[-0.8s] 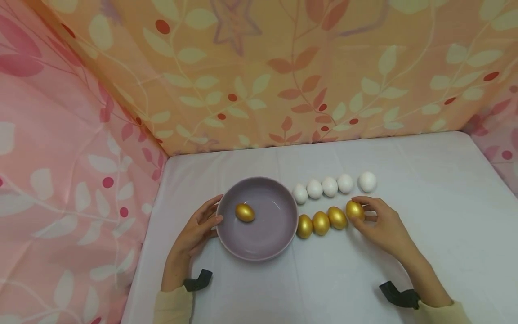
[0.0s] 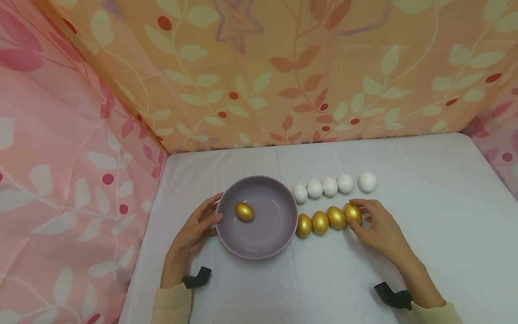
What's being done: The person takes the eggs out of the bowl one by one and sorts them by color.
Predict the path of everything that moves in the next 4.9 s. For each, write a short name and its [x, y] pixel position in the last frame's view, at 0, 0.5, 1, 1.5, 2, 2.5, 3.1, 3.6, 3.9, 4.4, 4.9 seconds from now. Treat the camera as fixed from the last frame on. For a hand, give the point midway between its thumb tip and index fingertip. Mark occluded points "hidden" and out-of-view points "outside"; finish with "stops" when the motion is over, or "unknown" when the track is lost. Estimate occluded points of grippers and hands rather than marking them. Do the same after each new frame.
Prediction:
golden egg: [244, 212] [244, 212] [244, 212] [244, 212] [244, 212] [244, 212] [242, 211] [240, 211] [241, 211] [247, 203] [256, 194]
right hand: [350, 213] [339, 200] [313, 193] [276, 197] [251, 204] [237, 207] [236, 213] [235, 214] [237, 215] [242, 208] [251, 199]

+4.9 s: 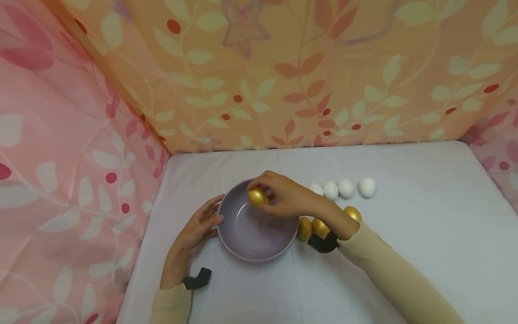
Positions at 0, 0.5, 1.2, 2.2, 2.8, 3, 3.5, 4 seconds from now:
golden egg: [258, 196] [273, 192] [304, 195] [345, 201] [364, 203] [369, 205] [368, 210] [369, 211]
right hand: [253, 201] [270, 196] [304, 198] [344, 203] [363, 205] [366, 207] [366, 211] [366, 212]

